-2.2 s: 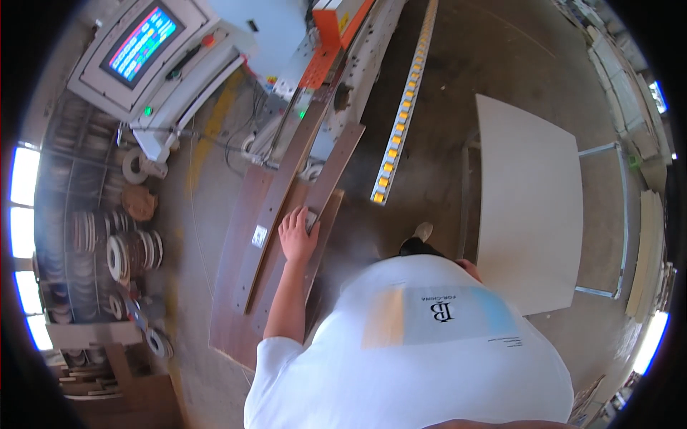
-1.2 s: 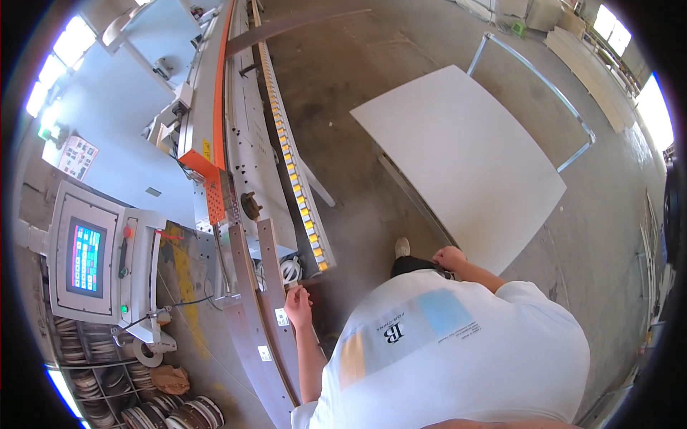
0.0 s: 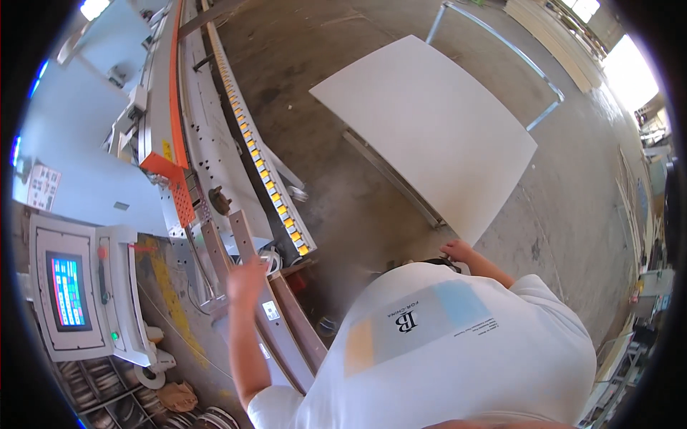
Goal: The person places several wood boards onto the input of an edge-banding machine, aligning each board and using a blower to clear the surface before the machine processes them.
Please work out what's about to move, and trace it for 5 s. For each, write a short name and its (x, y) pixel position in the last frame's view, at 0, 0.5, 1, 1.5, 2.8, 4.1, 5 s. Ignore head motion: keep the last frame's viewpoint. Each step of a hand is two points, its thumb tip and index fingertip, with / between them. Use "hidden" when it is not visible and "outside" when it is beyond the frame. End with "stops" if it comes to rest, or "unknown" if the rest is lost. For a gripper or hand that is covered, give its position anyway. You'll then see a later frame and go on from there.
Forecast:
air blow gun with black hose: (261, 263) (403, 274) (407, 312) (190, 336) hidden hidden hidden
left hand: (260, 267)/(252, 268) (379, 279)/(364, 278) (375, 315)/(358, 311) (199, 317)/(194, 318) (311, 233)/(305, 223) (310, 229)/(308, 232) (311, 229)/(308, 231)
right hand: (440, 248)/(443, 253) (461, 257)/(458, 262) (474, 235)/(472, 247) (447, 265)/(450, 261) (422, 235)/(419, 231) (439, 253)/(439, 254) (440, 251)/(440, 248)

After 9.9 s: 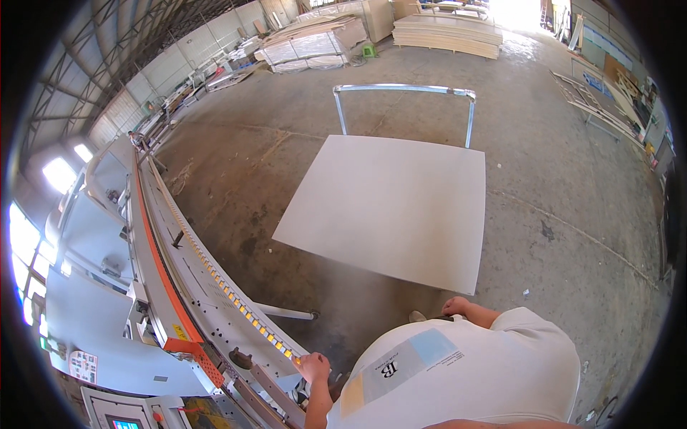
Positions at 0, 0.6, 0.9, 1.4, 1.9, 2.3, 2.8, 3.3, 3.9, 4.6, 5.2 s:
right hand: (442, 314)/(442, 312) (445, 316)/(443, 312) (442, 314)/(443, 312) (442, 313)/(444, 312) (443, 312)/(443, 313) (445, 313)/(443, 310) (443, 314)/(444, 311) (443, 312)/(447, 311) (443, 309)/(444, 308) (441, 303)/(444, 304) (444, 286)/(442, 284)

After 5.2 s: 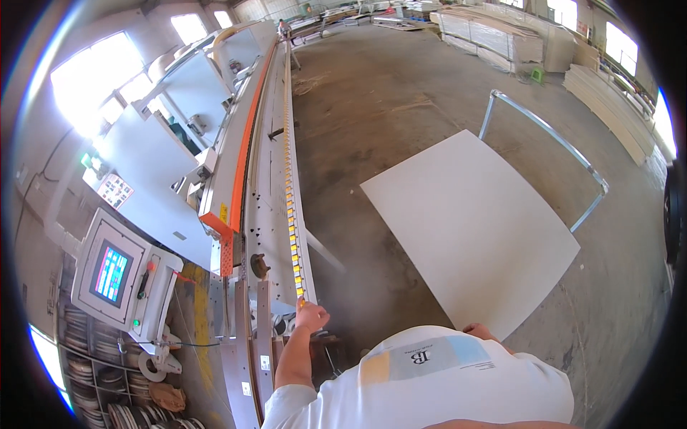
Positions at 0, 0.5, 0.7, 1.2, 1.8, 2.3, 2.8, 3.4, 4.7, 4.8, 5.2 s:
right hand: (463, 335)/(462, 331) (444, 326)/(446, 324) (436, 329)/(437, 326) (418, 322)/(421, 323) (411, 322)/(415, 322) (416, 325)/(419, 325) (414, 324)/(417, 325) (415, 325)/(418, 326) (416, 327)/(419, 325) (417, 327)/(420, 325) (417, 321)/(419, 319)

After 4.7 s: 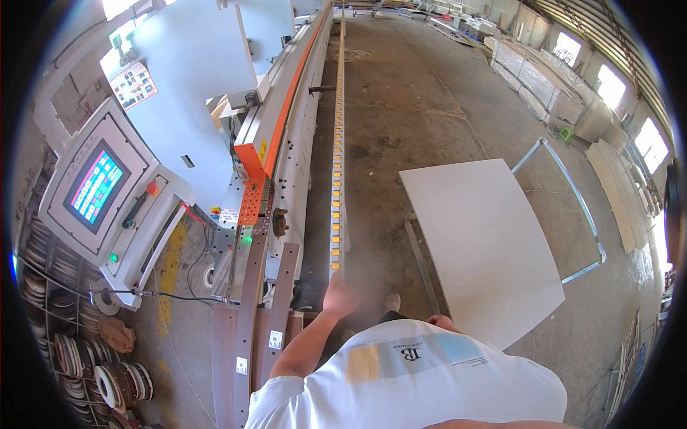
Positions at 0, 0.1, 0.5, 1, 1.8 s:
left hand: (355, 294)/(351, 297) (354, 294)/(352, 296) (353, 292)/(349, 295) (345, 296)/(341, 299) (299, 281)/(298, 276)
right hand: (425, 328)/(426, 326) (426, 328)/(427, 326) (427, 322)/(428, 320) (421, 295)/(421, 299) (401, 284)/(404, 287)

